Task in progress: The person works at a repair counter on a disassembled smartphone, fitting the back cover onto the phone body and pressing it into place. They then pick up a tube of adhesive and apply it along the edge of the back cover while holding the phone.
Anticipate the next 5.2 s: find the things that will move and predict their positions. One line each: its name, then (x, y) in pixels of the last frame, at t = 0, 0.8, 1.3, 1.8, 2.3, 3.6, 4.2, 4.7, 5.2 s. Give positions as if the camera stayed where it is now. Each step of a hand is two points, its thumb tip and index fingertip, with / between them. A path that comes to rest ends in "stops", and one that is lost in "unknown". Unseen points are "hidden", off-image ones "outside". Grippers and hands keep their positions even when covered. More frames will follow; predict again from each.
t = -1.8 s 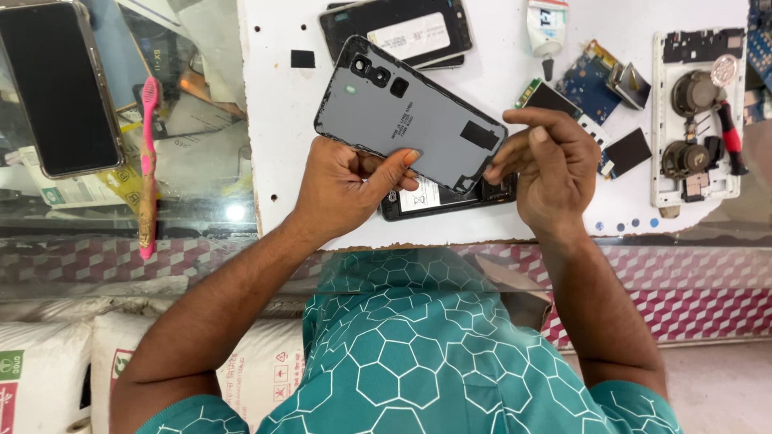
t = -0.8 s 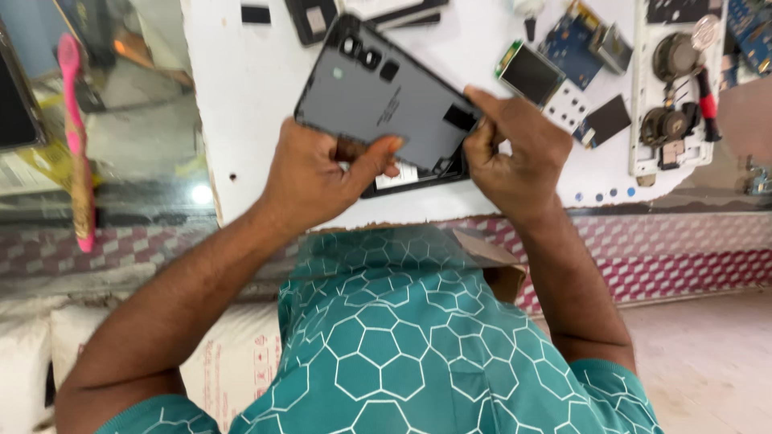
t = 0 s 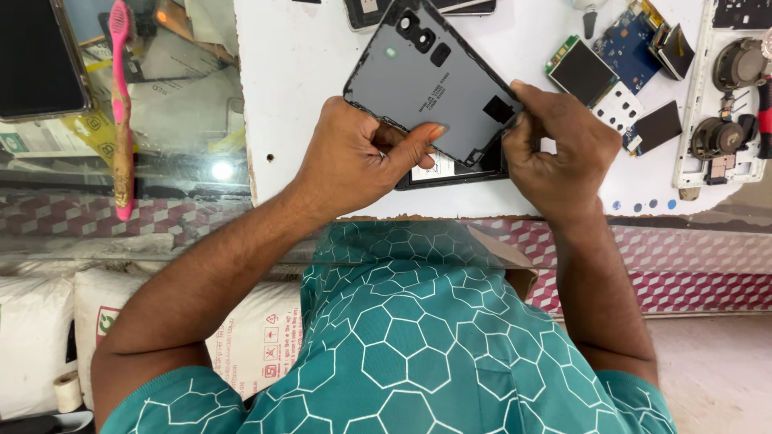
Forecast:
phone back cover, green outside and grey inside: (432, 82) (413, 60) (423, 71) (420, 65) (423, 64) (431, 97) (472, 159) (397, 56) (449, 128)
white and blue adhesive tube: (589, 4) (589, 4) (589, 4) (589, 4) (589, 4) hidden hidden (658, 53) (651, 61)
left hand: (436, 137)/(429, 142) (419, 116)/(420, 118) (428, 126)/(428, 128) (421, 120)/(422, 122) (424, 114)/(425, 112) (417, 123)/(426, 109) (446, 161)/(467, 131) (392, 90)/(377, 66) (401, 139)/(404, 145)
right hand: (523, 112)/(519, 90) (566, 99)/(553, 113) (521, 99)/(531, 113) (611, 59)/(612, 73) (563, 37)/outside (486, 134)/(467, 106) (471, 152)/(478, 133) (636, 73)/(630, 38) (640, 72)/(641, 50)

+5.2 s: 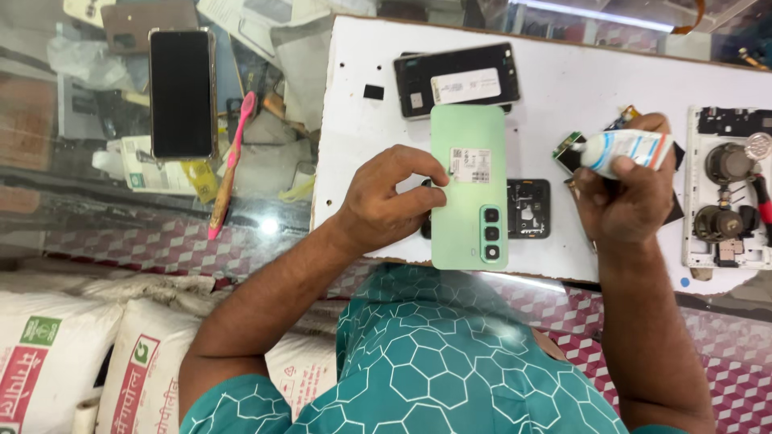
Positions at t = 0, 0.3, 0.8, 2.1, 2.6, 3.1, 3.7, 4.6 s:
phone back cover, green outside and grey inside: (469, 187) (464, 181) (477, 187) (474, 195) (473, 195) (472, 196) (475, 191) (475, 209)
white and blue adhesive tube: (627, 151) (624, 150) (516, 217) (510, 211) (512, 208) (510, 206) (591, 183) (609, 175)
left hand: (432, 193)/(434, 196) (437, 192)/(435, 190) (456, 197)/(455, 191) (458, 197)/(456, 193) (459, 198)/(455, 195) (460, 200)/(456, 196) (456, 195)/(452, 192) (457, 206)/(443, 209)
right hand: (624, 159)/(624, 144) (632, 152)/(608, 133) (490, 216)/(504, 184) (489, 212)/(496, 181) (492, 207)/(502, 178) (495, 202)/(502, 178) (582, 188)/(581, 166) (604, 177)/(594, 159)

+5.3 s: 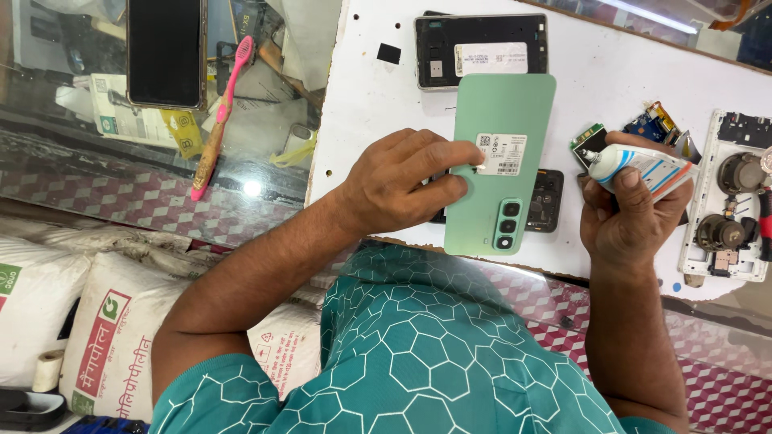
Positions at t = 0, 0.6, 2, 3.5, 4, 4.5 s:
phone back cover, green outside and grey inside: (499, 165) (489, 186) (482, 176) (513, 166) stops
white and blue adhesive tube: (641, 169) (642, 169) (661, 162) (531, 166) (526, 163) (526, 160)
left hand: (466, 186)/(451, 185) (467, 187)/(451, 190) (457, 164)/(448, 155) (486, 186)/(525, 81) (483, 187)/(524, 86) (485, 189)/(530, 89)
right hand: (632, 173)/(617, 151) (633, 173)/(619, 151) (655, 166)/(638, 145) (525, 154)/(531, 139) (515, 155)/(526, 134) (521, 151)/(530, 131)

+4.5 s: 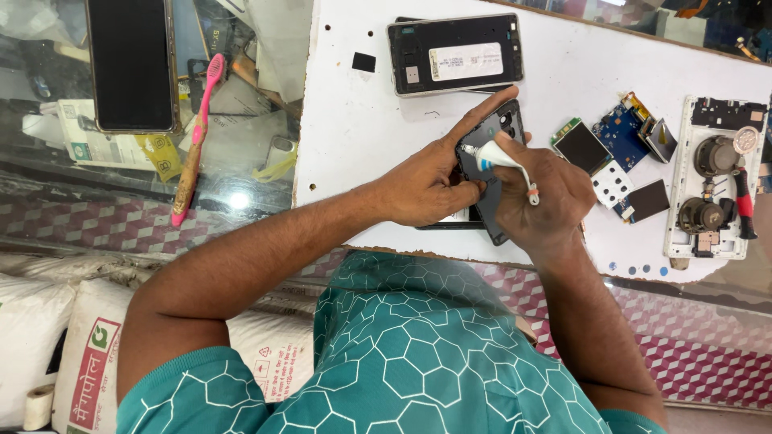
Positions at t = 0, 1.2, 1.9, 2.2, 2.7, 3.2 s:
white and blue adhesive tube: (508, 162) (531, 145) (527, 147) (533, 145) (557, 131) (553, 133)
right hand: (502, 153)/(509, 133) (519, 145)/(527, 123) (522, 138)/(531, 119) (526, 135)/(539, 117) (541, 129)/(553, 108) (541, 128)/(552, 108)

